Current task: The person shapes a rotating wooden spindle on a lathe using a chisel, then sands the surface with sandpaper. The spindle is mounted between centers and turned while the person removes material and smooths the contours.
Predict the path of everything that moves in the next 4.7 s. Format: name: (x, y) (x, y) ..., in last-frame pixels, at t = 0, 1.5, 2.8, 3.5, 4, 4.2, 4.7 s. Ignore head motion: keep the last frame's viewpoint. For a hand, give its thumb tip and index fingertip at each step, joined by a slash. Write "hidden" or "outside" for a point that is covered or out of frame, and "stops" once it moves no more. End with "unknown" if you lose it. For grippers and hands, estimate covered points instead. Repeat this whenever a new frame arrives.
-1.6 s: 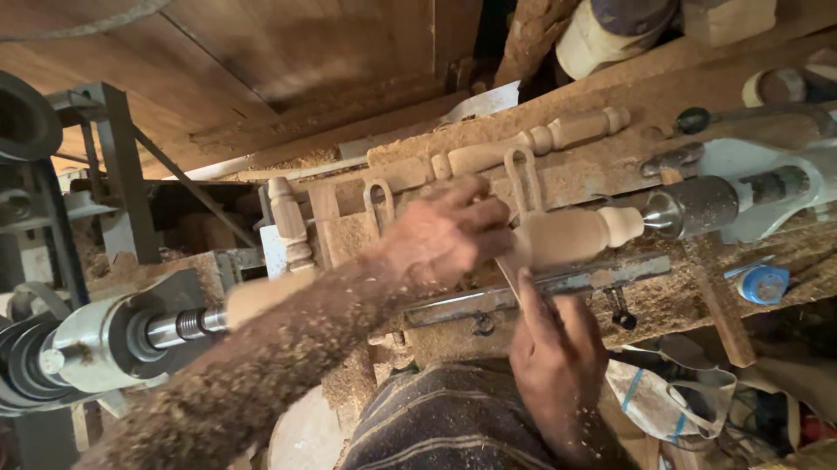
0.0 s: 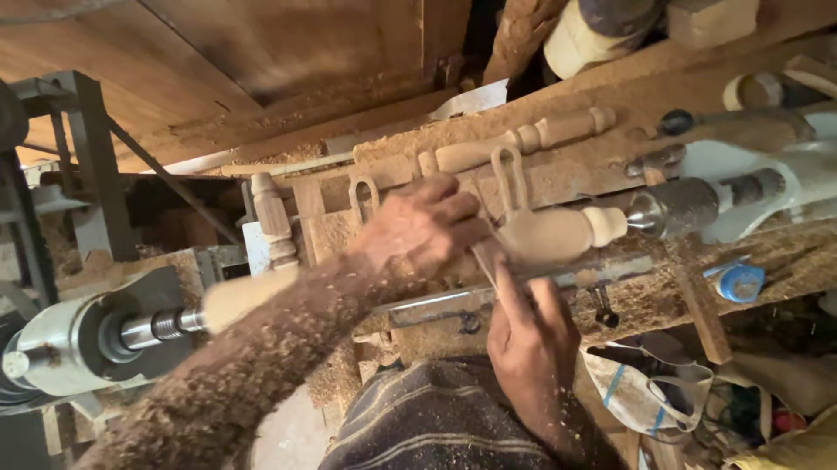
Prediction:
reddish sandpaper strip: (489, 256) (505, 256) (494, 265) (482, 250) (513, 245) (522, 242) (530, 239)
left hand: (471, 236)/(485, 220) (498, 218)/(515, 195) (478, 227)/(486, 226) (451, 205)/(446, 188) (513, 267)/(521, 249) (511, 222)/(512, 198) (510, 219)/(512, 196)
right hand: (500, 299)/(500, 258) (497, 289)/(500, 274) (508, 312)/(504, 277) (496, 288)/(504, 257) (513, 274)/(537, 291) (521, 266)/(543, 280) (529, 265)/(549, 274)

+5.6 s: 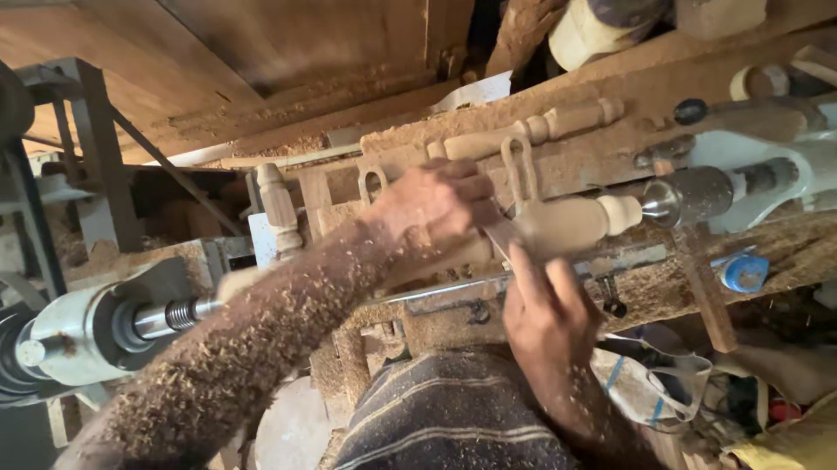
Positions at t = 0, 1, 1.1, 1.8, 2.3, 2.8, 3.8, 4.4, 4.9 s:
reddish sandpaper strip: (501, 235) (535, 237) (518, 241) (546, 234) (479, 258) (492, 276) (503, 237) (504, 241) (509, 248)
left hand: (476, 226)/(491, 214) (522, 209)/(514, 189) (503, 215)/(494, 195) (538, 195)/(527, 182) (355, 251)/(420, 206) (457, 265)/(471, 250) (479, 212)/(491, 219) (494, 225)/(499, 221) (485, 249)/(494, 247)
right hand: (516, 266)/(516, 242) (527, 270)/(530, 252) (520, 271)/(521, 254) (533, 265)/(566, 237) (493, 289)/(494, 258) (501, 293)/(512, 280) (524, 260)/(525, 232) (512, 280)/(513, 257) (521, 303)/(514, 263)

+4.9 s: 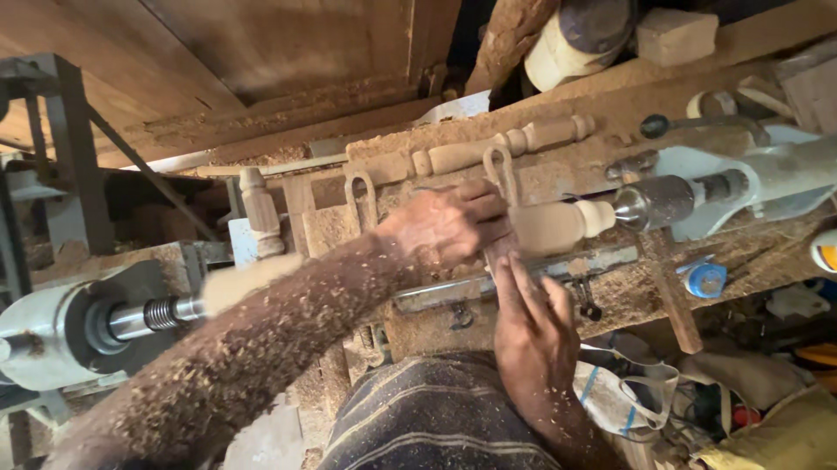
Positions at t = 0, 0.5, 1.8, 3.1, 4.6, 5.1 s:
reddish sandpaper strip: (500, 245) (508, 231) (434, 250) (434, 224) (408, 220) (354, 231)
left hand: (478, 245)/(487, 243) (479, 207)/(490, 202) (429, 254)/(428, 240) (421, 239)/(422, 209) (400, 237)/(395, 210) (344, 246)/(341, 221)
right hand: (510, 301)/(505, 261) (526, 264)/(527, 237) (456, 308)/(434, 258) (434, 302)/(430, 258) (412, 295)/(413, 253) (363, 300)/(361, 261)

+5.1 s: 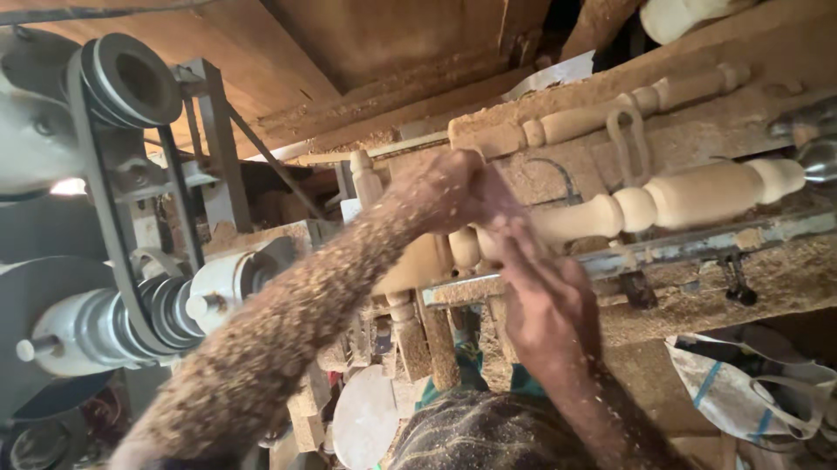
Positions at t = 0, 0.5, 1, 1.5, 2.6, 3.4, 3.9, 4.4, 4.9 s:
reddish sandpaper strip: (500, 198) (502, 251) (567, 229) (558, 219) (591, 204) (463, 255) (470, 248) (457, 242) (463, 245)
left hand: (487, 215)/(479, 191) (484, 240)/(474, 212) (550, 201)/(538, 185) (534, 204)/(530, 180) (577, 203)/(571, 165) (436, 231)/(442, 231) (463, 214)/(456, 202) (444, 213)/(438, 194) (455, 211)/(449, 186)
right hand: (513, 270)/(514, 228) (498, 269)/(518, 270) (550, 240)/(583, 242) (542, 238)/(577, 220) (583, 245)/(591, 227) (480, 286)/(474, 256) (478, 273)/(503, 256) (460, 267)/(495, 253) (458, 266)/(494, 255)

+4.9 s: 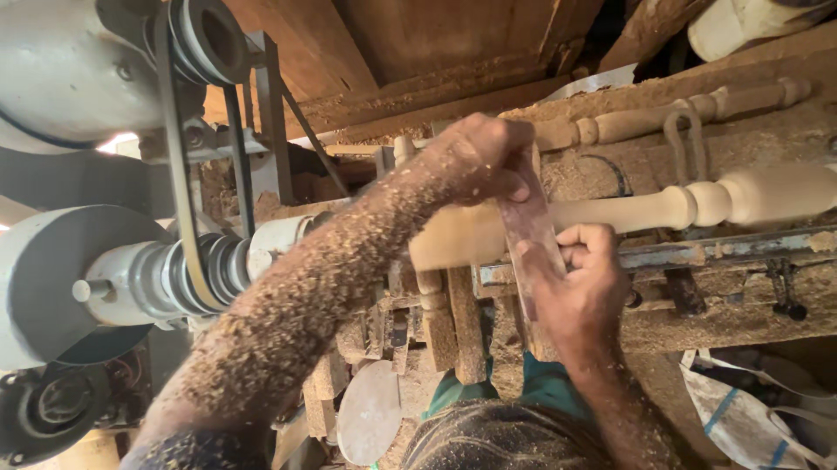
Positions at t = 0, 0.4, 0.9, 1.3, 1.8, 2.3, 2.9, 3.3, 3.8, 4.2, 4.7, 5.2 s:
reddish sandpaper strip: (528, 225) (525, 217) (532, 221) (503, 234) (526, 238) (550, 234) (523, 228) (528, 228) (530, 216) (538, 233) (561, 210) (546, 235)
left hand: (522, 190)/(517, 165) (521, 194)/(512, 163) (528, 187)/(524, 169) (477, 222)/(477, 216) (493, 180)/(504, 182) (513, 189)/(510, 166) (527, 198)/(525, 167) (527, 203)/(525, 171) (530, 189)/(525, 154) (552, 210)/(532, 184) (549, 187)/(534, 166) (531, 220)/(536, 223)
right hand: (523, 245)/(562, 235) (522, 247)/(531, 237) (532, 248)/(554, 228) (512, 263)/(515, 253) (525, 260)/(533, 241) (553, 238)/(562, 236) (523, 232)/(534, 226) (530, 234)/(537, 222) (531, 223)/(538, 211) (537, 242)/(565, 239) (538, 239)/(594, 208) (544, 260)/(554, 254)

